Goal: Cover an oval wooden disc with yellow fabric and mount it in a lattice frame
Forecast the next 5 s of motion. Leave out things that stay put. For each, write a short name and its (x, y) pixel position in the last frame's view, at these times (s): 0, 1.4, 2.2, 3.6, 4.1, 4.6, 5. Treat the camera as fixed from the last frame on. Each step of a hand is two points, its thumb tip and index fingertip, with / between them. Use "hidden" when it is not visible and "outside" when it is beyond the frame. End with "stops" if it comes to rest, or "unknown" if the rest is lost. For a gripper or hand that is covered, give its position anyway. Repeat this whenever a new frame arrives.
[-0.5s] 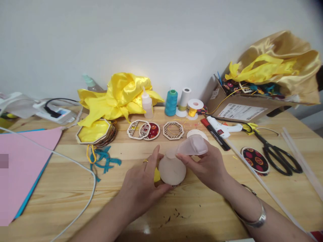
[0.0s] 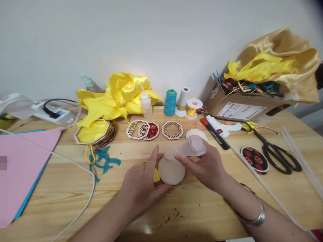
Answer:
translucent squeeze glue bottle: (187, 148) (198, 146) (185, 156) (189, 158) (188, 163) (194, 162) (197, 158)
right hand: (178, 154)/(184, 151) (185, 157)/(191, 155) (173, 166)/(181, 157) (178, 170)/(184, 166) (176, 175)/(186, 169) (184, 174)/(191, 168) (185, 171)/(192, 165)

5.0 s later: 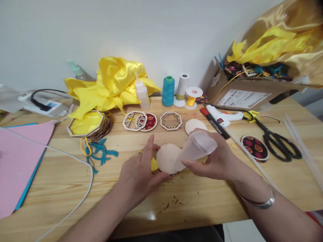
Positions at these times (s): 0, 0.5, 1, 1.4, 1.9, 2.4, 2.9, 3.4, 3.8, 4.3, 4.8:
translucent squeeze glue bottle: (195, 148) (193, 146) (183, 147) (186, 140) (184, 142) (183, 145) (183, 150) (188, 153) (186, 156) (189, 158) (196, 156)
small oval yellow fabric piece: (154, 164) (142, 159) (147, 165) stops
left hand: (166, 170)/(154, 133) (153, 156)/(150, 141) (154, 160)/(153, 164) (154, 161)/(153, 165) (154, 161)/(153, 164) (154, 161)/(154, 163) (153, 161)/(154, 163) (154, 161)/(154, 163) (155, 162)/(153, 166) stops
right hand: (183, 161)/(190, 155) (178, 157)/(184, 147) (170, 156)/(179, 148) (174, 145)/(185, 141) (172, 149)/(182, 143) (171, 151)/(180, 143) (169, 162)/(177, 154) (176, 169)/(179, 156) (174, 174)/(179, 159) (178, 176)/(180, 163) (188, 172)/(190, 161)

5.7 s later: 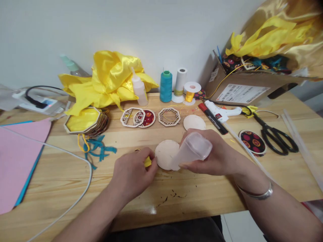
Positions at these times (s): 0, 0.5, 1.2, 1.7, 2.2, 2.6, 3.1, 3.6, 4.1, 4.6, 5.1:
translucent squeeze glue bottle: (192, 150) (200, 138) (183, 140) (183, 137) (182, 137) (183, 136) (182, 138) (180, 141) (180, 142) (180, 141) (182, 145)
right hand: (183, 166)/(185, 155) (190, 152)/(196, 145) (171, 152)/(178, 140) (172, 146)/(178, 135) (171, 145)/(178, 135) (171, 145)/(178, 135) (170, 146)/(177, 135) (168, 149)/(176, 140) (168, 150)/(176, 141) (169, 149)/(177, 139) (170, 159)/(176, 148)

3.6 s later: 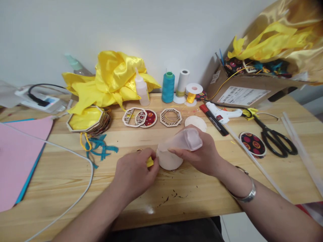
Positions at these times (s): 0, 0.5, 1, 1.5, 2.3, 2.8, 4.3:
translucent squeeze glue bottle: (182, 141) (183, 142) (182, 142) (185, 145) (195, 139) (191, 145) (192, 140)
right hand: (171, 149)/(178, 140) (171, 150)/(179, 141) (171, 149)/(179, 140) (172, 159)/(178, 148) (184, 152)/(188, 141) (181, 157)/(184, 145) (181, 153)/(187, 143)

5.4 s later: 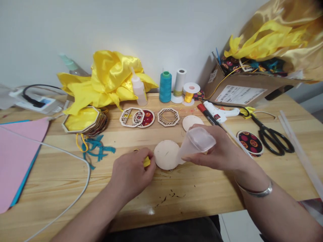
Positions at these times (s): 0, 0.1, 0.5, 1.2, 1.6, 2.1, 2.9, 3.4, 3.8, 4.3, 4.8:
translucent squeeze glue bottle: (195, 143) (194, 144) (191, 132) (186, 134) (187, 131) (197, 126) (191, 136) (188, 127) (171, 113) (170, 88) (151, 97)
small oval yellow fabric piece: (146, 162) (146, 162) (147, 162) (147, 162) (147, 162) (147, 161) (146, 162) (134, 162) (136, 157) (139, 154) (135, 147)
left hand: (152, 157)/(151, 160) (152, 157)/(151, 160) (152, 157)/(151, 161) (152, 157)/(151, 160) (152, 157)/(151, 161) (152, 157)/(151, 161) (150, 157)/(151, 161) (139, 143)/(144, 142) (141, 147)/(143, 133) (142, 144)/(141, 134) (135, 137)/(139, 136)
right hand: (184, 158)/(194, 152) (183, 159)/(191, 151) (179, 140)/(185, 130) (174, 142)/(182, 134) (175, 139)/(182, 133) (183, 134)/(188, 127) (191, 132)/(184, 129) (183, 105)/(182, 96) (167, 97)/(158, 86) (151, 99)/(149, 96) (139, 95)/(142, 94)

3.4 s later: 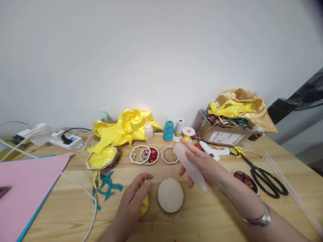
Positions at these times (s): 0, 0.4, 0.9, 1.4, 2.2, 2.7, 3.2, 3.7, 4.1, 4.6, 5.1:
translucent squeeze glue bottle: (190, 166) (176, 153) (175, 134) (159, 137) (158, 132) stops
small oval yellow fabric piece: (144, 200) (147, 194) (150, 192) (147, 184) (164, 192) (172, 176) (173, 185) (174, 191) (174, 193) (175, 194) (172, 194)
left hand: (150, 181)/(153, 179) (153, 184)/(153, 171) (154, 182)/(151, 172) (149, 175)/(151, 174) (161, 187)/(163, 181) (160, 189)/(168, 186) (162, 199)/(170, 194) (164, 205)/(172, 199) (165, 205)/(173, 200) (161, 206)/(171, 197) (153, 193)/(164, 193)
right hand: (185, 150)/(184, 140) (174, 144)/(167, 134) (162, 143)/(160, 141) (151, 137)/(153, 135) (169, 181)/(171, 183) (183, 178)/(179, 182) (186, 187)/(183, 194) (187, 191)/(185, 200) (187, 194)/(185, 201) (193, 189)/(185, 193) (180, 196)/(172, 199)

